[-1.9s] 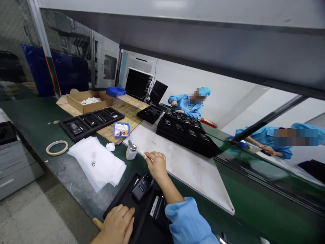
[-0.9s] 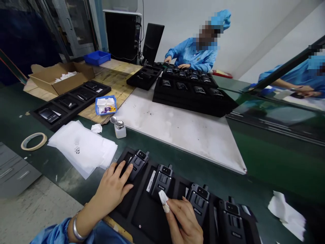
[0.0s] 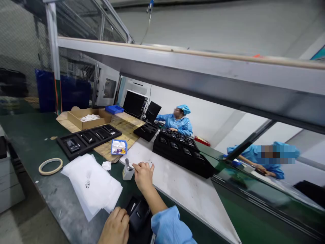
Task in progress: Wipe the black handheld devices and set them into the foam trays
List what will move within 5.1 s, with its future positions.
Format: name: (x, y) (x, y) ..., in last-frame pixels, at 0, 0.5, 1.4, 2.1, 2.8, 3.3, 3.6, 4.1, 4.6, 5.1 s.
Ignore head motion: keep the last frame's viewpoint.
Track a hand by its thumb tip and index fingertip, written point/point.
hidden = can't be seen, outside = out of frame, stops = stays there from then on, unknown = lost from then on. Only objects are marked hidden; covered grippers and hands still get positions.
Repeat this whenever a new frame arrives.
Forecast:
small white wiping cloth: (131, 167) (129, 165) (182, 241) outside (135, 229) (140, 226) (138, 219) (143, 226) (139, 216) (142, 223)
black handheld device: (139, 214) (139, 214) (146, 205) (134, 239) (130, 239) (133, 236) (133, 235) (134, 232) stops
left hand: (124, 222)/(131, 221) (126, 223)/(131, 222) (148, 210)/(148, 191) outside/(135, 216) (134, 243)/(133, 209) (133, 241)/(133, 205) (133, 239)/(133, 205) (132, 241)/(133, 203) (132, 238)/(134, 203) (135, 240)/(137, 204)
right hand: (137, 168)/(132, 165) (133, 167)/(128, 165) outside/(182, 238) outside/(165, 243) (148, 230)/(135, 226) (153, 228)/(140, 226) (148, 221)/(138, 220) (151, 221)/(141, 220) stops

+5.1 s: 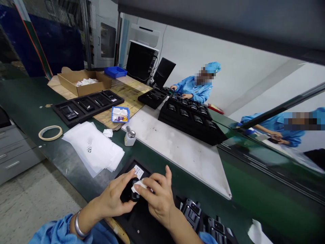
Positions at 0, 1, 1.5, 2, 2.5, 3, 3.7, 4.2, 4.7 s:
small white wiping cloth: (139, 186) (140, 173) (166, 192) (200, 236) outside (173, 218) (174, 216) (180, 214) (173, 215)
black handheld device: (133, 191) (134, 191) (134, 193) (149, 166) (140, 172) stops
black handheld device: (167, 194) (167, 194) (167, 194) (167, 194) (174, 199) (168, 223) (167, 224) (167, 223) (165, 221)
left hand: (132, 196)/(134, 170) (132, 196)/(134, 172) (134, 197)/(136, 175) (152, 167)/(153, 149) (171, 202)/(173, 172) (163, 229)/(167, 194) (163, 230)/(167, 196) (165, 230)/(169, 197) (164, 226)/(168, 193)
right hand: (148, 185)/(138, 185) (148, 176)/(140, 176) (177, 197)/(167, 192) outside/(203, 234) outside/(219, 240) (184, 225)/(172, 218) (184, 226)/(170, 218) (194, 222)/(180, 213) (189, 220)/(175, 213)

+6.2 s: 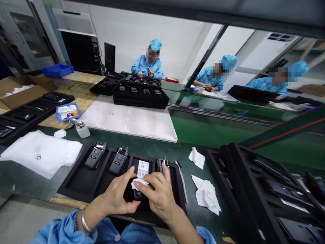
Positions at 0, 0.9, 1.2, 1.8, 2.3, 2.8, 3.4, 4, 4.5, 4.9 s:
small white wiping cloth: (138, 184) (142, 176) (155, 174) (140, 185) (142, 190) (161, 182) (164, 193) (178, 190) (180, 189) (185, 192)
black handheld device: (135, 190) (135, 189) (136, 194) (135, 199) (135, 197) (135, 191) (139, 198) (140, 173) (140, 171) (140, 170)
black handheld device: (162, 169) (162, 169) (162, 169) (162, 169) (162, 169) (162, 169) (162, 169) (162, 169) (169, 175) (176, 177)
left hand: (136, 197)/(132, 168) (135, 197)/(132, 169) (135, 201)/(133, 174) (135, 203)/(133, 176) (134, 202)/(132, 176) (136, 196)/(130, 168) (138, 201)/(134, 176) (147, 161)/(141, 143) (175, 161)/(167, 144) (177, 179)/(178, 154)
right hand: (148, 183)/(136, 183) (152, 177)/(141, 178) (166, 176)/(155, 173) (146, 189)/(134, 186) (150, 189)/(139, 192) (170, 186)/(161, 181) (170, 199)/(165, 193) (184, 196)/(179, 190) (185, 195)/(181, 187) (188, 195)/(184, 189)

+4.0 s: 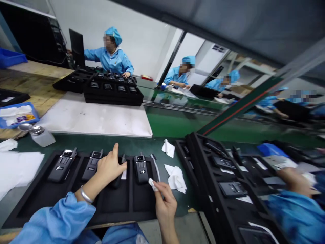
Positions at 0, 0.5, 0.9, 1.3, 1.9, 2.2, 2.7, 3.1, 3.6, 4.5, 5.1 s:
small white wiping cloth: (152, 184) (154, 182) (158, 185) (161, 193) (148, 194) (159, 186) (157, 195) (155, 195) (161, 185) (116, 180) (64, 154)
black handheld device: (141, 169) (147, 171) (151, 173) (144, 195) (142, 199) (145, 199) (143, 198) (143, 197) (141, 183) (144, 165) (144, 165)
left hand: (123, 162)/(116, 145) (149, 157)/(142, 142) (151, 174)/(151, 151) (141, 203)/(143, 173) (140, 205)/(144, 175) (141, 205)/(145, 175) (141, 204)/(144, 174) (139, 204)/(143, 175) (143, 189)/(140, 159) (61, 195)/(64, 181) (59, 196)/(62, 178)
right hand: (157, 188)/(153, 184) (158, 187)/(155, 181) (160, 186)/(157, 182) (169, 197)/(162, 190) (160, 193)/(146, 190) (167, 187)/(154, 182) (169, 198)/(155, 194) (165, 196)/(151, 194) (170, 187)/(160, 181) (118, 185)/(118, 180) (70, 154)/(66, 157)

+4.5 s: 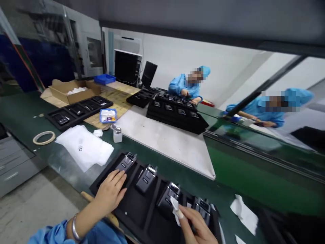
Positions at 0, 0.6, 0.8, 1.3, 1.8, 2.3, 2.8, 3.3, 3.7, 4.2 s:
small white wiping cloth: (176, 207) (129, 152) (126, 154) (136, 145) (129, 153) (134, 151) (136, 159) (150, 165) (154, 164) (150, 163)
left hand: (124, 186)/(128, 176) (119, 185)/(125, 172) (120, 185)/(125, 172) (118, 182)/(125, 172) (118, 182)/(127, 171) (117, 182)/(126, 171) (119, 182)/(126, 170) (137, 200)/(148, 187) (134, 198)/(147, 187) (134, 197)/(149, 187)
right hand: (180, 215)/(177, 209) (133, 155)/(130, 156) (133, 154)/(129, 156) (138, 144)/(135, 145) (135, 152)/(128, 154) (141, 151)/(132, 151) (144, 159)/(136, 160) (157, 169)/(149, 165) (159, 169)/(151, 166) (155, 161)/(148, 163)

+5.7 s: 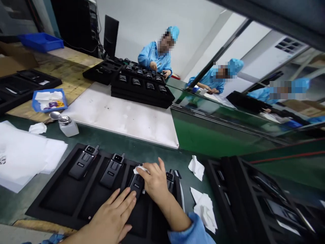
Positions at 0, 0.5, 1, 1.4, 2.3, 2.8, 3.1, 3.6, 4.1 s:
small white wiping cloth: (139, 170) (148, 175) (141, 169) (157, 177) (177, 180) (172, 178) (180, 169) (169, 172) (165, 171)
left hand: (127, 218)/(138, 201) (125, 216)/(138, 202) (124, 215)/(139, 201) (122, 214)/(139, 200) (150, 231)/(163, 215) (158, 239)/(167, 213) (157, 238)/(166, 212) (158, 238)/(165, 212) (158, 235)/(165, 212)
right hand: (148, 173)/(139, 171) (151, 171)/(142, 169) (143, 168)/(138, 169) (161, 175)/(153, 177) (188, 189)/(181, 182) (176, 176)/(172, 176) (183, 167)/(180, 168) (176, 176)/(173, 176) (172, 172)/(168, 173)

